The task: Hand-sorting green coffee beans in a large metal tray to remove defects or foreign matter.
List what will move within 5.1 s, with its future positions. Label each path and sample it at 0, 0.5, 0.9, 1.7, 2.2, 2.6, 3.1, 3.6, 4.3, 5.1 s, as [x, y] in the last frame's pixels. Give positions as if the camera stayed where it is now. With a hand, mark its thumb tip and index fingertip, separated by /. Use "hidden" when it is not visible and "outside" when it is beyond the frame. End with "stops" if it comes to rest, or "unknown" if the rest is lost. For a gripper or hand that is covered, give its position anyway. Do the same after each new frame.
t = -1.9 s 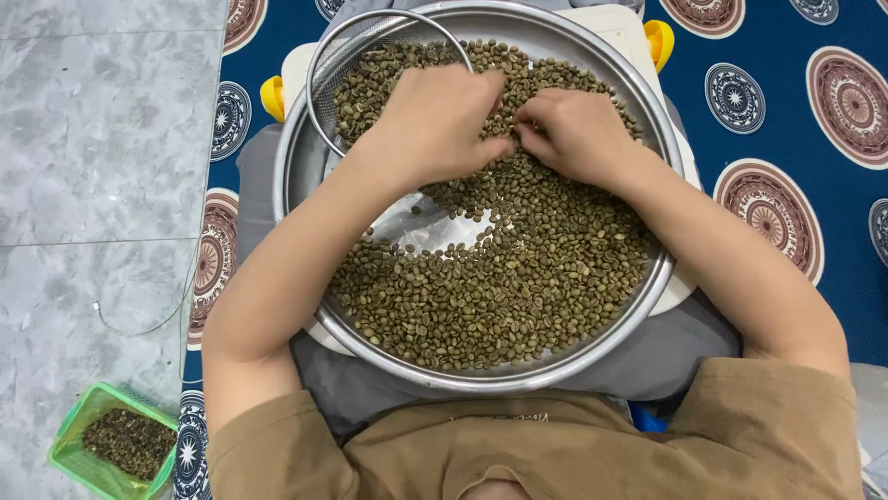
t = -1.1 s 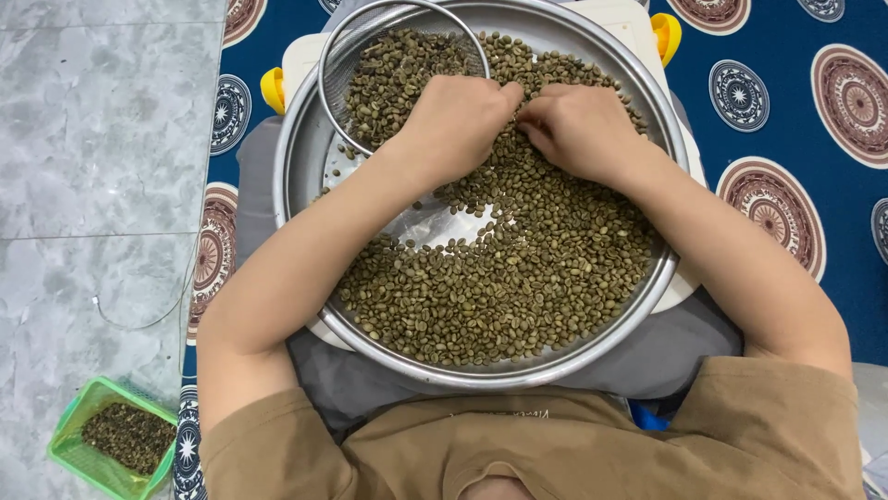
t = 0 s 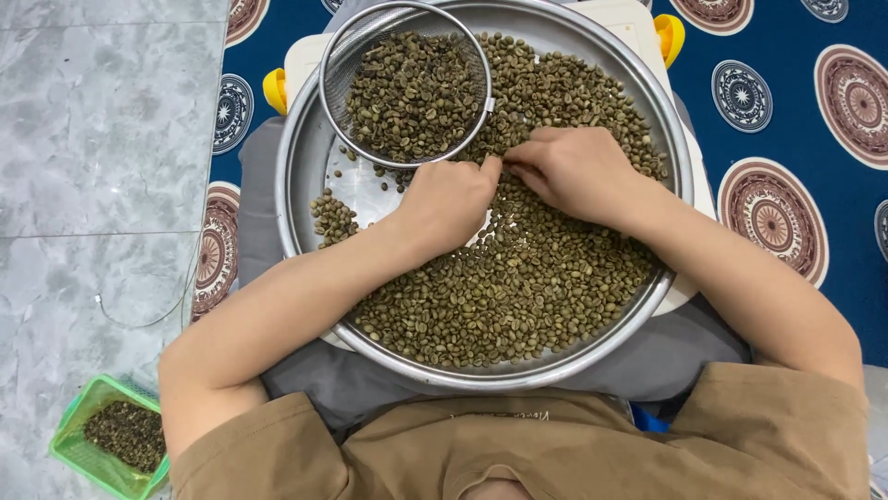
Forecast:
left hand: [472, 181]/[481, 173] [476, 180]/[486, 176] [482, 177]/[490, 175] [473, 170]/[493, 192] [494, 188]/[497, 190] [472, 181]/[479, 182] [474, 183]/[481, 182] [492, 181]/[481, 169] [482, 180]/[497, 171] [481, 161]/[479, 195]
right hand: [524, 164]/[516, 158] [537, 109]/[530, 117] [537, 155]/[521, 154] [518, 169]/[514, 165] [536, 156]/[530, 152] [522, 174]/[519, 167] [518, 169]/[511, 165] [534, 125]/[530, 133] [531, 147]/[520, 144] [509, 171]/[498, 168]

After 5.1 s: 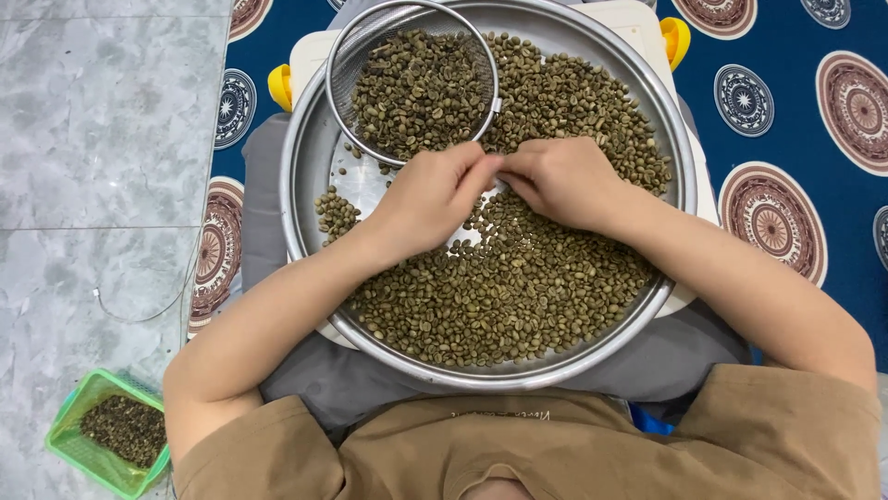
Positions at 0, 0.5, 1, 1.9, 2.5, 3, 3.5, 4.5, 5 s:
left hand: [488, 161]/[485, 194] [463, 185]/[473, 176] [472, 177]/[478, 181] [449, 150]/[454, 154] [463, 174]/[467, 188] [463, 180]/[469, 196] [455, 185]/[471, 175] [467, 180]/[481, 198] [462, 195]/[462, 193]
right hand: [515, 171]/[504, 168] [507, 180]/[509, 180] [543, 135]/[524, 145] [518, 137]/[496, 148] [479, 180]/[490, 175] [529, 134]/[501, 136] [501, 187]/[495, 179] [523, 161]/[500, 167] [497, 190]/[501, 189]

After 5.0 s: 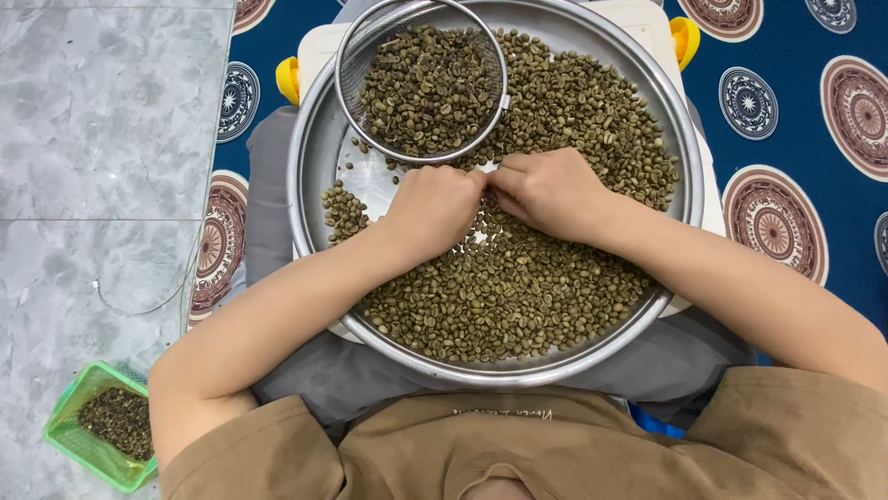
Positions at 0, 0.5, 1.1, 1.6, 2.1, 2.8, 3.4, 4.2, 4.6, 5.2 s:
left hand: [466, 192]/[465, 191] [476, 167]/[482, 189] [473, 181]/[483, 183] [484, 190]/[478, 181] [454, 188]/[470, 209] [469, 203]/[457, 193] [460, 203]/[478, 211] [469, 193]/[468, 189] [445, 172]/[454, 178] [448, 229]/[460, 229]
right hand: [502, 188]/[506, 187] [538, 134]/[513, 137] [516, 173]/[513, 169] [524, 158]/[520, 159] [512, 185]/[508, 184] [511, 175]/[494, 183] [511, 180]/[500, 190] [494, 211]/[501, 206] [504, 220]/[492, 223] [518, 182]/[504, 188]

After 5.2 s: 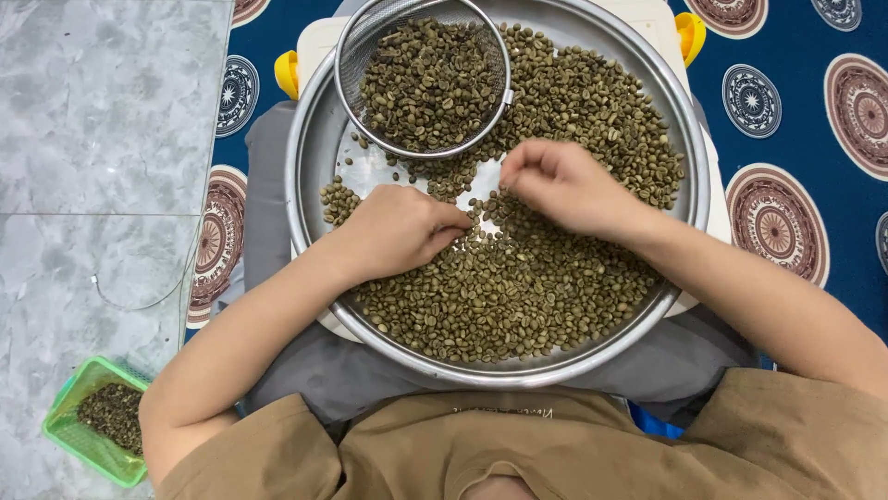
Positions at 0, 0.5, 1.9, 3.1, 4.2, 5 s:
left hand: [447, 228]/[460, 227] [421, 187]/[431, 206] [429, 175]/[435, 190] [431, 191]/[437, 208] [437, 211]/[444, 212] [430, 189]/[444, 187]
right hand: [518, 180]/[504, 187] [487, 208]/[479, 201] [488, 191]/[476, 187] [508, 152]/[492, 157] [499, 207]/[487, 204] [485, 206]/[474, 193]

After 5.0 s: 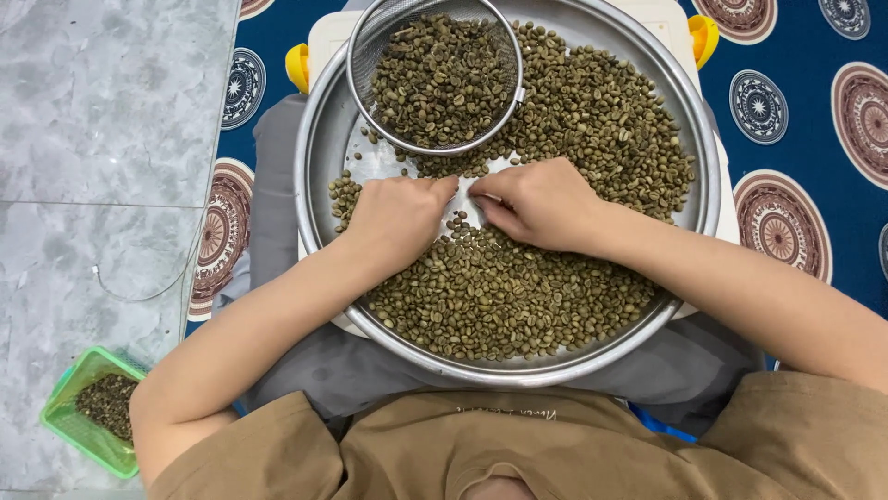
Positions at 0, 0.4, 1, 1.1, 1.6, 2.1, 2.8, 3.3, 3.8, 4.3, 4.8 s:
left hand: [434, 186]/[449, 185] [451, 191]/[444, 195] [422, 180]/[436, 211] [420, 179]/[434, 207] [426, 163]/[432, 189] [428, 195]/[432, 193] [431, 196]/[426, 189] [415, 201]/[419, 202] [412, 195]/[431, 191] [433, 191]/[430, 187] [427, 200]/[445, 214]
right hand: [489, 205]/[479, 192] [483, 204]/[484, 200] [482, 182]/[470, 176] [481, 190]/[471, 179] [476, 205]/[464, 202] [509, 166]/[495, 169] [477, 206]/[471, 209] [505, 166]/[484, 171] [489, 177]/[478, 168] [492, 178]/[486, 173] [504, 182]/[495, 177]

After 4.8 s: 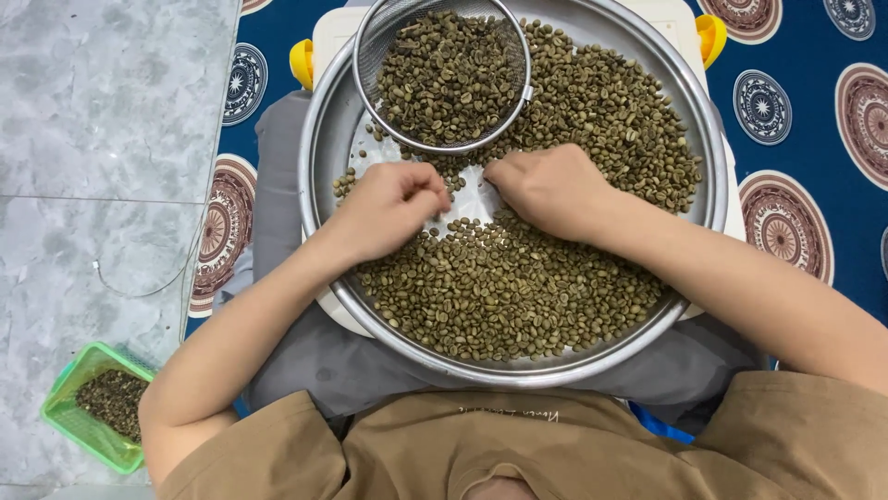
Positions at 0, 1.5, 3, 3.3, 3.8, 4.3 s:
left hand: [428, 199]/[445, 213] [457, 93]/[479, 71] outside/[522, 495] outside/[527, 492] outside outside/[526, 495]
right hand: [504, 181]/[495, 177] [522, 153]/[518, 145] [534, 143]/[522, 153] [503, 179]/[491, 163] [517, 147]/[523, 162] [496, 163]/[487, 153]

